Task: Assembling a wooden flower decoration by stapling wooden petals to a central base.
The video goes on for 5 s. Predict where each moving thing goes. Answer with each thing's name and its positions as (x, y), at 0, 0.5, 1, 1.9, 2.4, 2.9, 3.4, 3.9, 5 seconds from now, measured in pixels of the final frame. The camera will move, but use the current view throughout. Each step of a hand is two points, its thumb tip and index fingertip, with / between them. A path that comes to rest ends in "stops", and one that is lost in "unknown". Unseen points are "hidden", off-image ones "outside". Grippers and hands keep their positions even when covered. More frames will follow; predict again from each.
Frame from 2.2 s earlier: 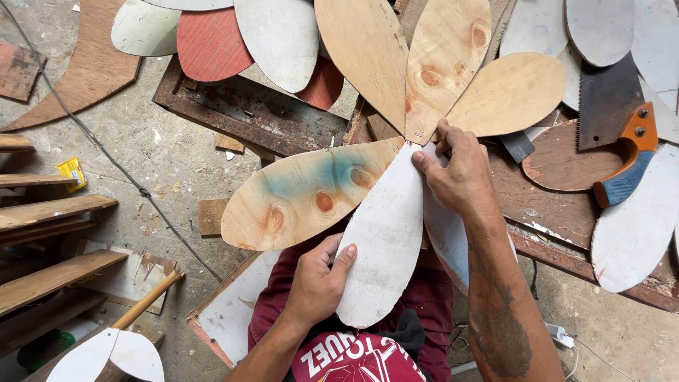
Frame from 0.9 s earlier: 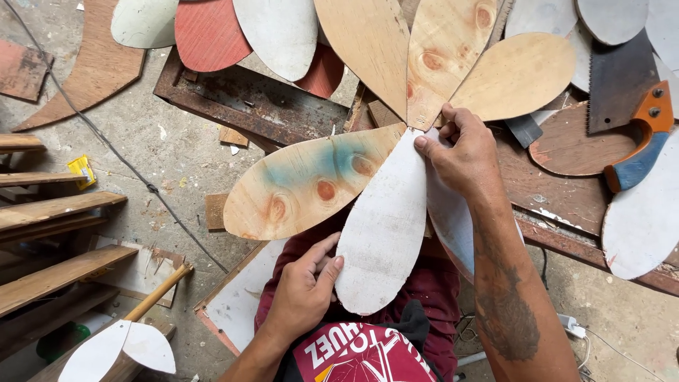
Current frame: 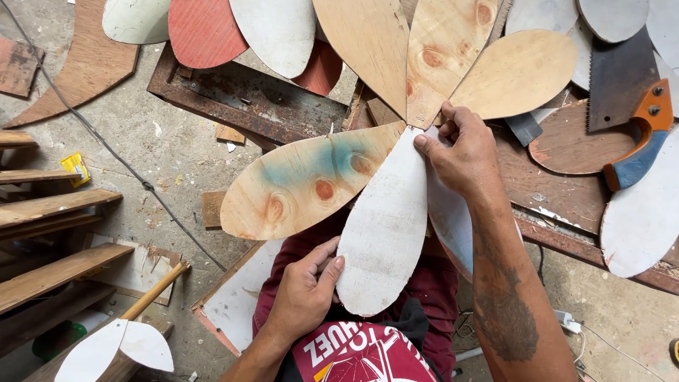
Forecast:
wooden flower with six petals: (410, 126) (411, 127) (414, 125) (422, 122) (427, 124) (421, 119) (420, 121) (426, 120) (432, 120)
white wooden petal: (383, 226) (383, 227) (389, 234) (419, 148) (425, 142) (404, 221) (404, 225) (420, 238) (430, 241)
metal staple gun: hidden hidden outside outside outside (417, 80) (387, 177) (433, 169) (448, 153)
left hand: (342, 262)/(348, 236) (331, 258)/(327, 226) (398, 177)/(401, 159) outside outside (407, 134)/(399, 100) (389, 195)/(379, 162) (422, 186)/(424, 149) (443, 165)/(406, 151)
right hand: (419, 140)/(440, 114) (419, 139)/(440, 111) (414, 141)/(438, 115) (423, 139)/(442, 105) (424, 143)/(442, 104) (427, 140)/(433, 103) (424, 142)/(426, 134) (426, 161)/(424, 136) (425, 162)/(430, 134)

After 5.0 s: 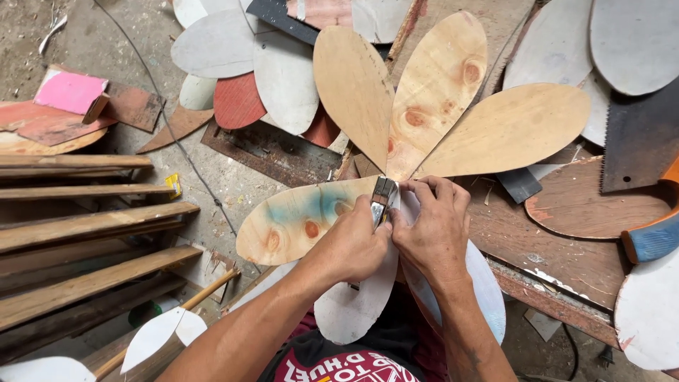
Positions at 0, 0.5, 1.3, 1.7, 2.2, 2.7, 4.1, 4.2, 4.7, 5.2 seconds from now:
white wooden petal: (355, 292) (355, 289) (351, 310) (351, 310) (351, 310) (351, 310) (351, 272) (348, 273) (348, 273) (341, 272)
metal staple gun: (376, 218) (376, 210) (379, 210) (380, 210) (385, 204) (378, 212) (312, 235) (310, 232) (313, 224) (287, 222)
left hand: (386, 224)/(370, 206) (381, 222)/(364, 201) (381, 220)/(370, 212) (382, 220)/(371, 208) (388, 217)/(372, 207) (391, 216)/(358, 186) (324, 242)/(319, 186) (326, 240)/(319, 182) (323, 236)/(325, 184) (305, 230)/(304, 174)
right hand: (393, 216)/(401, 190) (398, 209)/(413, 181) (360, 278)/(373, 247) (357, 276)/(371, 232) (364, 266)/(363, 248) (389, 256)/(401, 230) (392, 230)/(398, 212) (392, 230)/(397, 210) stops

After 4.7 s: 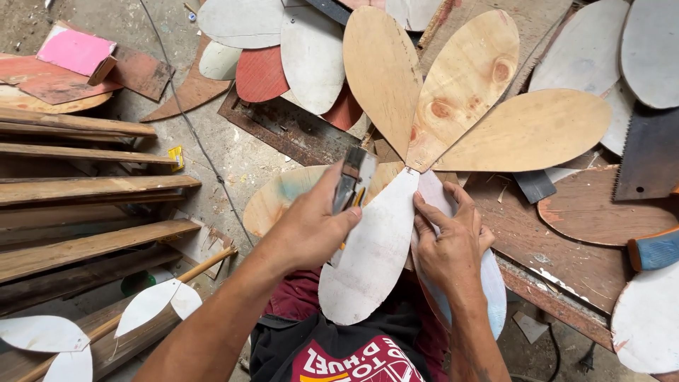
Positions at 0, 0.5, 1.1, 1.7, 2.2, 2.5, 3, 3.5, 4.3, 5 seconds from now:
wooden flower with six petals: (413, 170) (412, 168) (410, 170) (399, 170) (399, 168) (402, 167) (403, 168) (404, 169) (407, 168) (428, 145)
white wooden petal: (371, 250) (364, 249) (352, 250) (339, 251) (344, 248) (346, 246) (344, 244) (346, 246) (348, 247) (363, 220)
metal staple gun: (351, 196) (330, 191) (272, 270) (236, 261) (235, 208) (239, 206) (238, 205) (234, 207) (202, 193) (248, 182)
left hand: (354, 211)/(355, 162) (337, 203)/(337, 150) (272, 298)/(281, 249) (247, 271)/(244, 241) (234, 198)/(234, 196) (250, 204)/(246, 200) (251, 206)/(247, 191) (242, 200)/(241, 193) (209, 207)/(205, 182) (256, 206)/(263, 179)
right hand: (415, 217)/(412, 196) (414, 219)/(413, 195) (412, 223)/(409, 202) (364, 301)/(402, 234) (372, 294)/(391, 242) (370, 291)/(391, 242) (372, 285)/(389, 240) (410, 278)/(385, 239) (398, 290)/(445, 236) (412, 279)/(474, 224)

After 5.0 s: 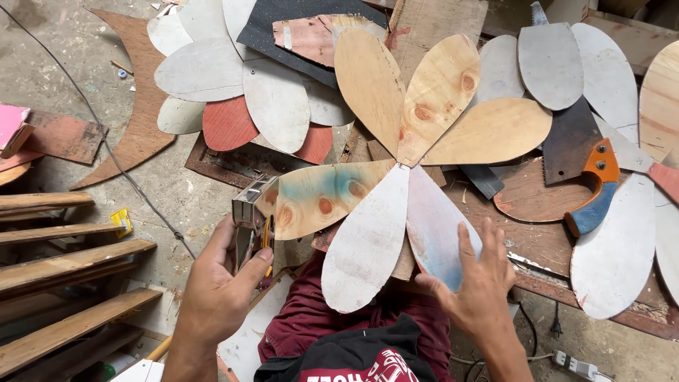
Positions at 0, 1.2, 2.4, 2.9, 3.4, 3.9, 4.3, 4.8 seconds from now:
white wooden petal: (367, 242) (374, 251) (362, 263) (365, 263) (367, 273) (363, 241) stops
metal staple gun: (255, 228) (372, 215) (398, 198) (399, 196) (401, 191) (364, 199) (217, 251) (233, 273)
left hand: (267, 249)/(267, 223) (376, 215)/(379, 204) (402, 206)/(392, 203) (403, 207)/(388, 202) (400, 209)/(386, 203) (385, 197)/(366, 179) (235, 256)/(235, 250) (244, 283)/(229, 259)
right hand: (415, 287)/(455, 226) (368, 273)/(356, 291) (367, 272)/(355, 299) (369, 274)/(354, 294) (369, 275)/(354, 300) (369, 277)/(354, 294) (370, 290)/(364, 290) (439, 237)/(475, 213)

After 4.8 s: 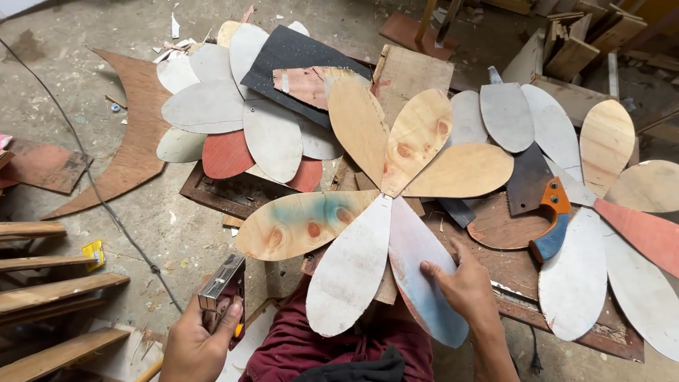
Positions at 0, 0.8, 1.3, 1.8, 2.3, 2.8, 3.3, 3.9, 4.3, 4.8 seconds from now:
wooden flower with six petals: (387, 196) (387, 200) (388, 200) (389, 209) (389, 204) (389, 205) (396, 213) stops
metal staple gun: (224, 295) (224, 295) (221, 299) (218, 301) (219, 299) (206, 309) (208, 309) (211, 305) (198, 279) (421, 254)
left hand: (235, 305)/(220, 282) (237, 307)/(230, 311) (235, 308)/(224, 310) (230, 307)/(222, 309) (230, 301)/(217, 299) (220, 305)/(209, 306) (221, 308)/(209, 311) (224, 304)/(211, 306) (213, 290)/(194, 269) (402, 310)/(392, 250)
right hand: (422, 260)/(453, 239) (440, 242)/(438, 244) (440, 191)/(440, 193) (432, 211)/(430, 215) (406, 193)/(413, 207) (405, 197)/(413, 213) (420, 221)/(430, 228) (422, 216)/(420, 224) (440, 234)/(442, 235) (429, 319)/(403, 261)

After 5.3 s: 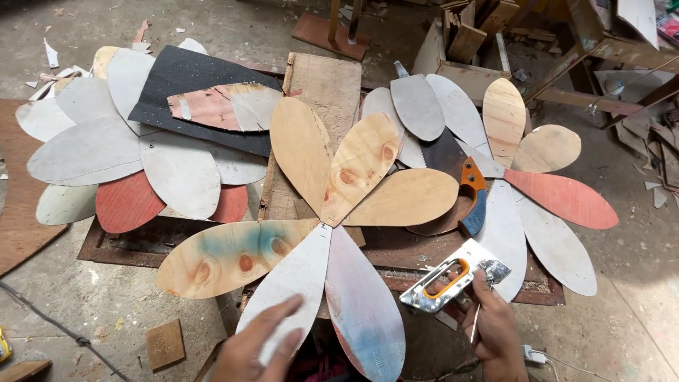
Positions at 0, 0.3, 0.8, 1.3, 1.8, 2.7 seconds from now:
wooden flower with six petals: (327, 225) (327, 225) (327, 225) (327, 225) (331, 229) (428, 71)
white wooden petal: (284, 297) (284, 297) (284, 297) (284, 297) (277, 309) (285, 99)
metal staple gun: (454, 280) (446, 263) (434, 261) (401, 287) stops
left hand: (308, 341)/(309, 302) (211, 353)/(210, 325) (213, 333)/(211, 310) (189, 357)/(188, 340) (197, 356)/(195, 345) (200, 360)/(196, 347)
right hand: (476, 272)/(450, 272) (464, 259)/(451, 256) (460, 264)/(478, 271) (378, 235)/(382, 232) (381, 225)/(372, 227) (480, 139)/(450, 116)

